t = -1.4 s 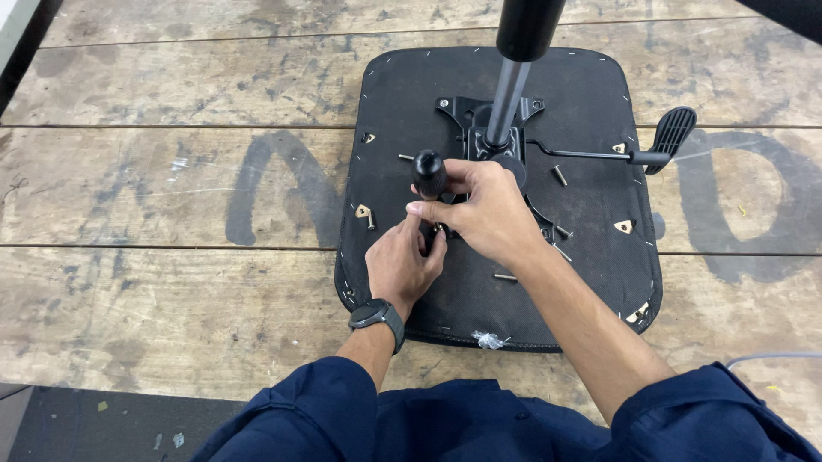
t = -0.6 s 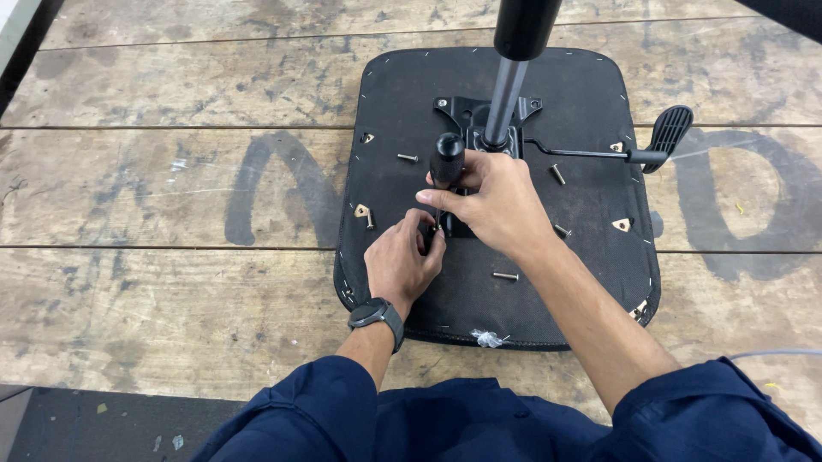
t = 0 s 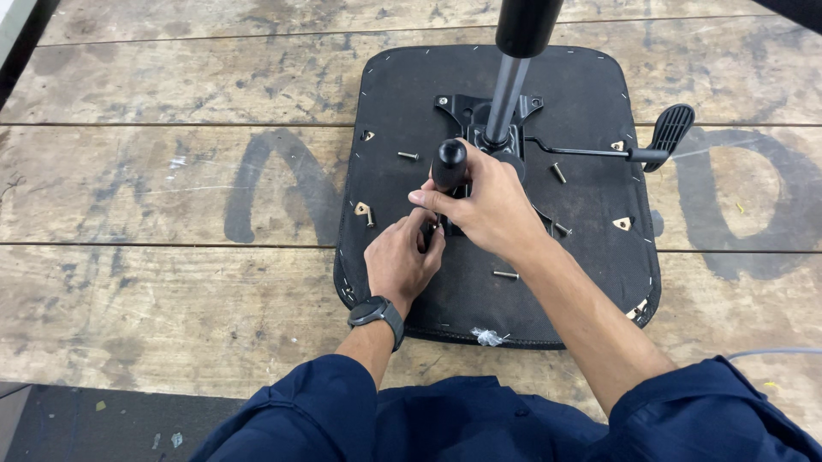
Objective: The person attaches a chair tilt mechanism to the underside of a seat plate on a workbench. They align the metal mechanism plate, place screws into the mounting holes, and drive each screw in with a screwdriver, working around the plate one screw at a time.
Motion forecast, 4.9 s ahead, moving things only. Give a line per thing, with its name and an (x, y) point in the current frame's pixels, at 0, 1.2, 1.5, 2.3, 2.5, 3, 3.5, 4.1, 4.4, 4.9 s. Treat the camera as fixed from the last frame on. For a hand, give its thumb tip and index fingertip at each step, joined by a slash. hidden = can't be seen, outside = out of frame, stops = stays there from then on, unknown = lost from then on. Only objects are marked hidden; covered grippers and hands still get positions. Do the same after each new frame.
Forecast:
black-handled screwdriver: (446, 177) (434, 179) (441, 181) (452, 179) (454, 178) (452, 174) (453, 173) (472, 186) (476, 182) (474, 169)
right hand: (412, 198)/(437, 188) (415, 205)/(433, 181) (416, 206)/(427, 182) (414, 192)/(424, 179) (414, 190)/(428, 182) (431, 188)/(432, 148) (422, 191)/(446, 171) (437, 197)/(441, 157) (447, 173)/(451, 161) (431, 149)/(459, 159)

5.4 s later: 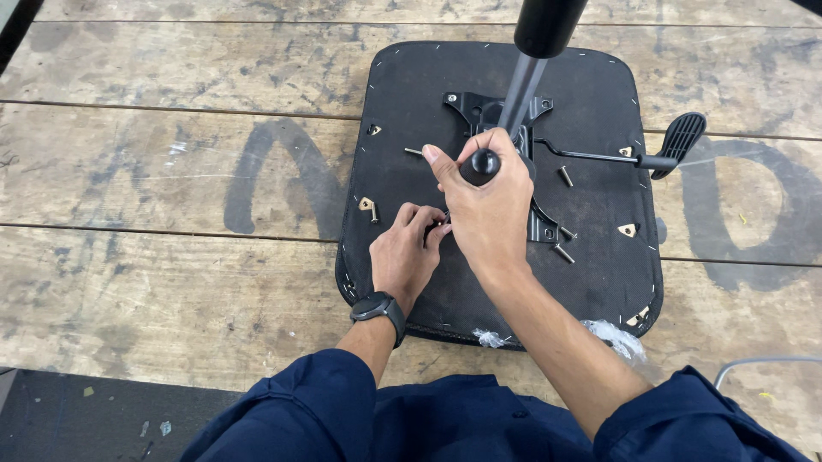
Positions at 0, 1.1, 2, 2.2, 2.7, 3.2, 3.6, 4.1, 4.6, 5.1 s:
black-handled screwdriver: (478, 171) (607, 199) (680, 241) (644, 234) (600, 232) (624, 261) (616, 264) (613, 262) (615, 262) (609, 251)
silver screw: (568, 232) (568, 232) (568, 232) (568, 232) (567, 230) (562, 225) (552, 230) stops
left hand: (448, 224)/(438, 220) (446, 227)/(448, 221) (441, 238)/(443, 228) stops
right hand: (429, 149)/(459, 165) (642, 169)/(669, 159) (657, 194)/(685, 188) (601, 233)/(616, 228) (568, 241)/(579, 230) (571, 229)/(572, 222) (565, 231)/(558, 226) (559, 231)/(556, 225) stops

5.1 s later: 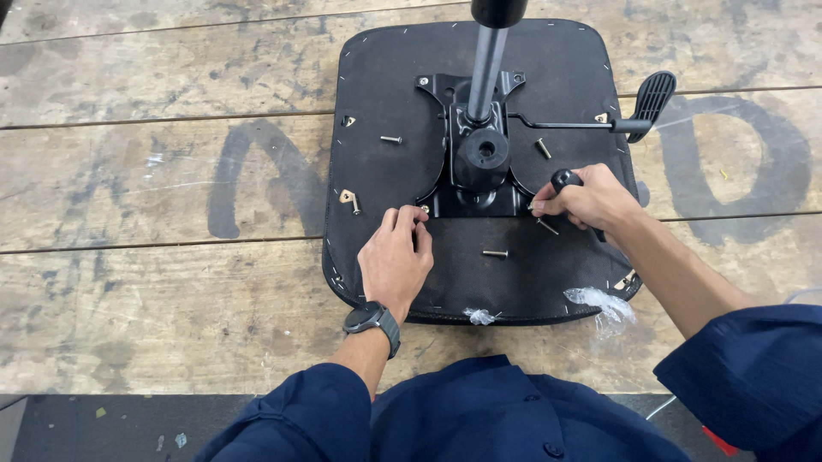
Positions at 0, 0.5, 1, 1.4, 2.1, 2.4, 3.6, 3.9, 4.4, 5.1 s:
black-handled screwdriver: (595, 226) (594, 226) (600, 232) (615, 221) (653, 180) (655, 169) (618, 170) (598, 167) (621, 157) (620, 162)
right hand: (538, 208)/(536, 205) (539, 211)/(536, 207) (543, 205)/(541, 201) (575, 183)/(577, 173) (667, 149)/(683, 140) (671, 140)/(696, 129) (600, 161)/(633, 137) (568, 168)/(596, 145) (635, 111)/(673, 87) (641, 102)/(669, 101)

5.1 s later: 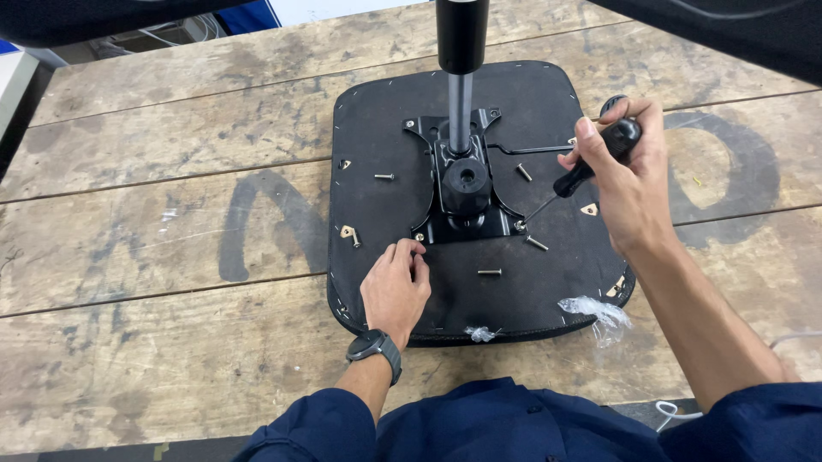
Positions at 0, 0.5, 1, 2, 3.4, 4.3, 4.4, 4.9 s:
black-handled screwdriver: (578, 176) (573, 188) (573, 191) (561, 196) (560, 192) (573, 185) stops
right hand: (585, 124)/(609, 120) (565, 151)/(617, 138) (563, 142)/(602, 150) (561, 152)/(599, 163) (569, 146)/(582, 150) (588, 141)/(598, 140) (585, 153)/(592, 131) (580, 148)/(609, 145)

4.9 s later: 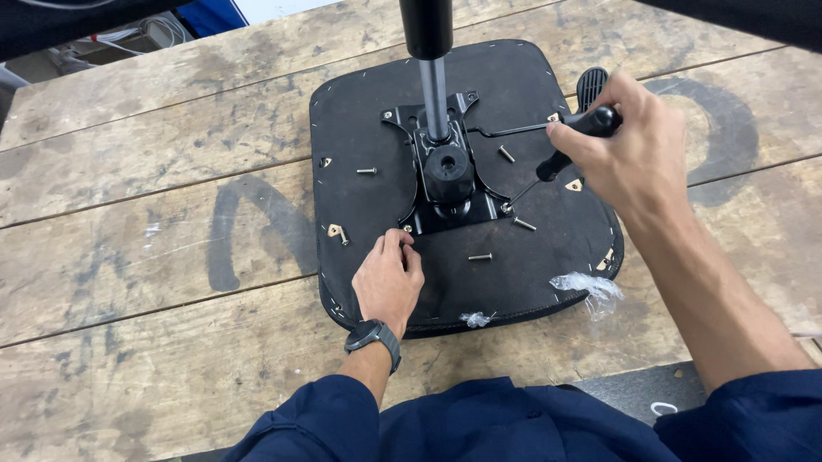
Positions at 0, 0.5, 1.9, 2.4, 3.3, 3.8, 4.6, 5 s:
black-handled screwdriver: (557, 162) (564, 181) (555, 165) (569, 173) (558, 167) (551, 156) (540, 153) (526, 153)
right hand: (562, 124)/(592, 118) (576, 193)/(591, 171) (571, 156)/(571, 145) (568, 167)/(595, 135) (562, 132)/(599, 152) (551, 131)/(575, 124) (517, 101)/(537, 95) (522, 121)/(521, 114)

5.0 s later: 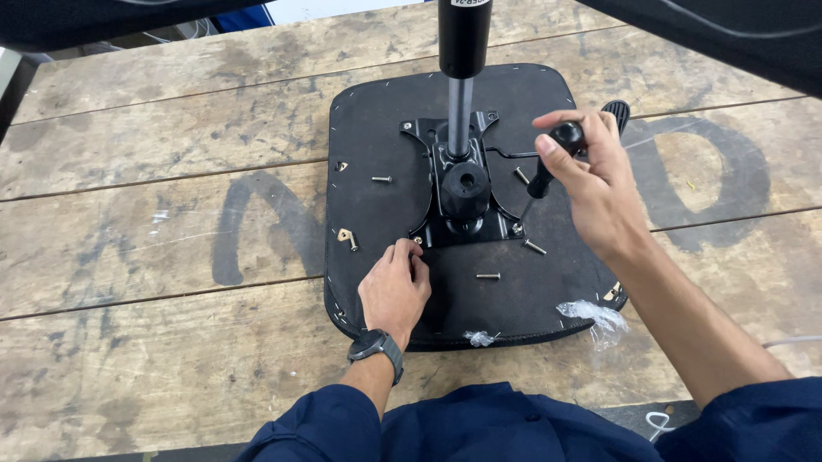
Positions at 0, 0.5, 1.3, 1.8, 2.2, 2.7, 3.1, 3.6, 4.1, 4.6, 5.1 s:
black-handled screwdriver: (546, 176) (560, 181) (563, 178) (571, 191) (558, 186) (558, 181) (569, 192) (554, 178) (575, 184) (562, 185) (558, 177)
right hand: (545, 145)/(545, 138) (555, 131)/(576, 124) (581, 143)/(580, 132) (567, 130)/(600, 144) (550, 151)/(575, 148) (571, 139)/(576, 129) (560, 135)/(592, 147) (547, 150)/(567, 144) (601, 117)/(615, 124) (559, 146)/(591, 156) (603, 111)/(583, 114)

